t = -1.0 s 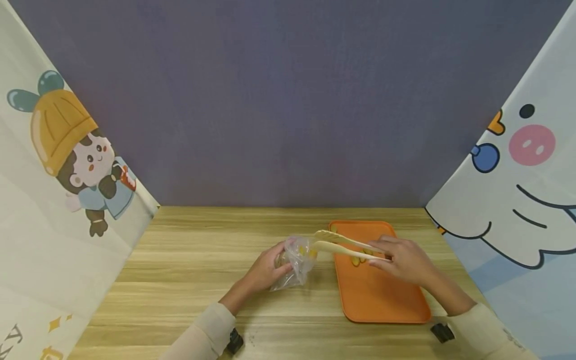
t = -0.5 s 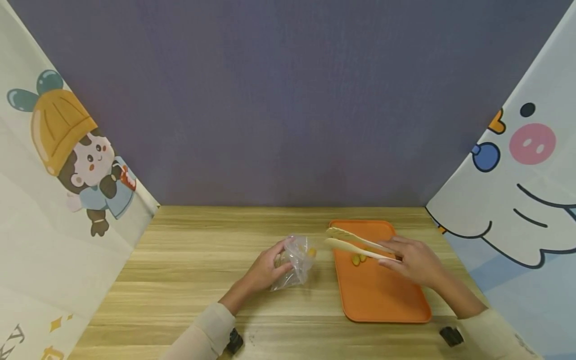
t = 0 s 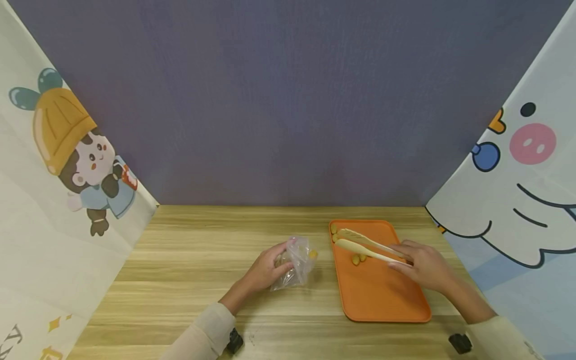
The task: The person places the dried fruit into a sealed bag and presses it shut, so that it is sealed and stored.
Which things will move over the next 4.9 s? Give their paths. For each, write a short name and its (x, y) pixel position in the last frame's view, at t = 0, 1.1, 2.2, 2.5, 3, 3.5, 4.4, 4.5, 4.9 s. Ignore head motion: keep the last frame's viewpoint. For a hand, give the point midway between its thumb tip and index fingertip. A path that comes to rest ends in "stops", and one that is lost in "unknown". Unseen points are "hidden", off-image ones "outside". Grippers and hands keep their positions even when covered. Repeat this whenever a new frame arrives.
cream plastic tongs: (374, 249) (394, 255) (402, 262) (403, 262) (402, 263) (403, 262) (400, 257) stops
yellow dried fruit piece: hidden hidden (368, 251) (368, 251) (368, 251) (369, 250) (366, 243) (365, 242) (363, 240)
right hand: (393, 260) (412, 267) (420, 275) (421, 275) (422, 276) (422, 275) (420, 269) stops

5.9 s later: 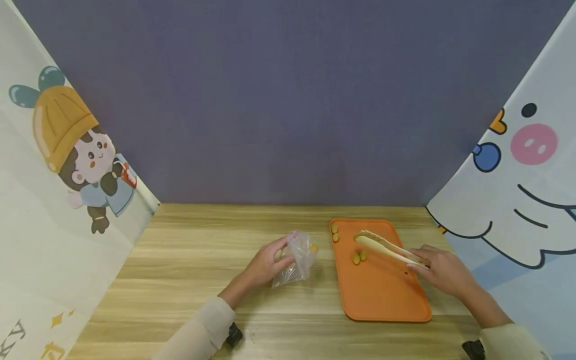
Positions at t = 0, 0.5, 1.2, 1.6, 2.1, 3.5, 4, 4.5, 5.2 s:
cream plastic tongs: (392, 250) (387, 249) (384, 248) (380, 247) (377, 245) (365, 243) (359, 242) (353, 244) (350, 243)
yellow dried fruit piece: (356, 237) (352, 235) (348, 235) (344, 235) (340, 234) (327, 233) (321, 235) (313, 239) (308, 257)
right hand: (413, 263) (407, 262) (404, 260) (399, 260) (396, 258) (386, 254) (378, 254) (371, 254) (368, 253)

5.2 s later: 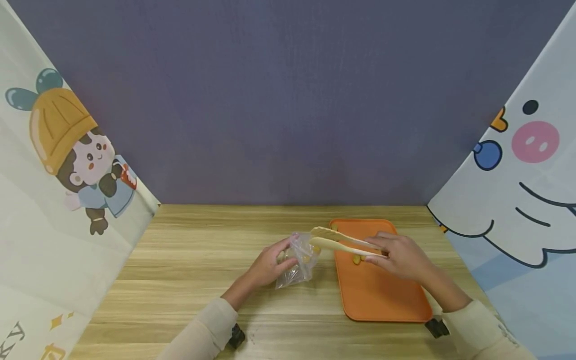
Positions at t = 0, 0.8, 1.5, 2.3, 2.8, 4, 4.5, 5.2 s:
cream plastic tongs: (349, 243) (366, 246) (383, 253) (393, 258) (396, 262) (396, 265) (397, 264) (397, 258)
right hand: (368, 254) (384, 257) (400, 263) (413, 269) (415, 273) (417, 276) (418, 275) (418, 270)

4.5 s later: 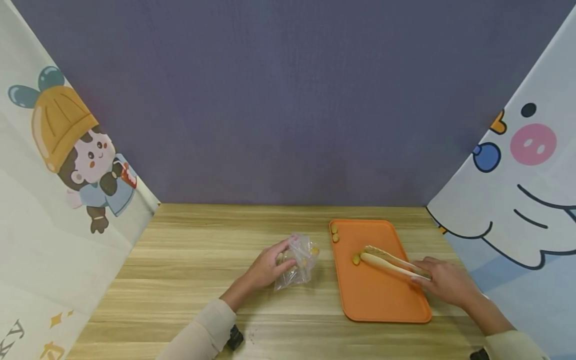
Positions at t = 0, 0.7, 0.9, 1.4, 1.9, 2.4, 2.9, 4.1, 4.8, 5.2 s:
cream plastic tongs: (396, 264) (396, 259) (395, 258) (394, 255) (388, 252) (381, 251) (371, 248) (354, 245) (349, 242) (356, 242)
yellow dried fruit piece: (363, 253) (362, 247) (361, 246) (358, 244) (353, 242) (344, 241) (334, 239) (314, 238) (312, 248) hidden
right hand: (416, 275) (417, 270) (416, 269) (413, 267) (409, 265) (400, 262) (390, 259) (372, 254) (367, 251) (372, 251)

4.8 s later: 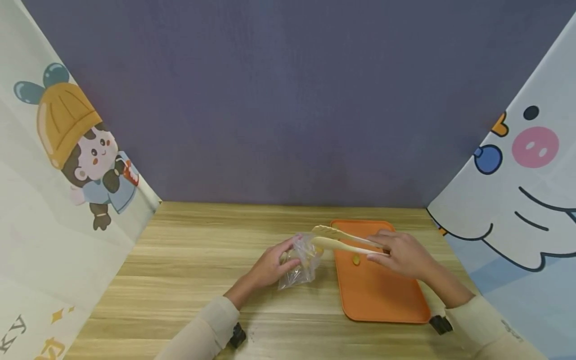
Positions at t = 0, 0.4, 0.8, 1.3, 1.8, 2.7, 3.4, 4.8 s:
cream plastic tongs: (350, 242) (357, 242) (366, 246) (378, 253) (381, 256) (388, 262) (390, 265) (390, 266)
right hand: (368, 251) (373, 252) (384, 257) (395, 263) (400, 267) (407, 273) (410, 276) (409, 278)

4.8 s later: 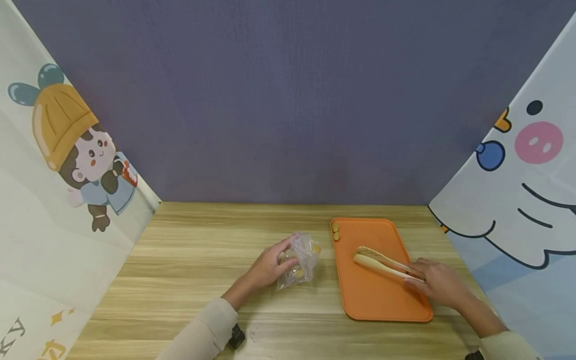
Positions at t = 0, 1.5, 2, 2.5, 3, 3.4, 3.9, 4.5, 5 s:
cream plastic tongs: (391, 265) (389, 257) (387, 253) (383, 249) (378, 247) (373, 243) (365, 240) (356, 240) (350, 242)
yellow dried fruit piece: (356, 256) (354, 246) (352, 243) (347, 241) (342, 239) (335, 236) (327, 233) (318, 234) (311, 236)
right hand: (410, 277) (408, 268) (406, 266) (402, 262) (397, 259) (392, 254) (384, 250) (375, 249) (369, 249)

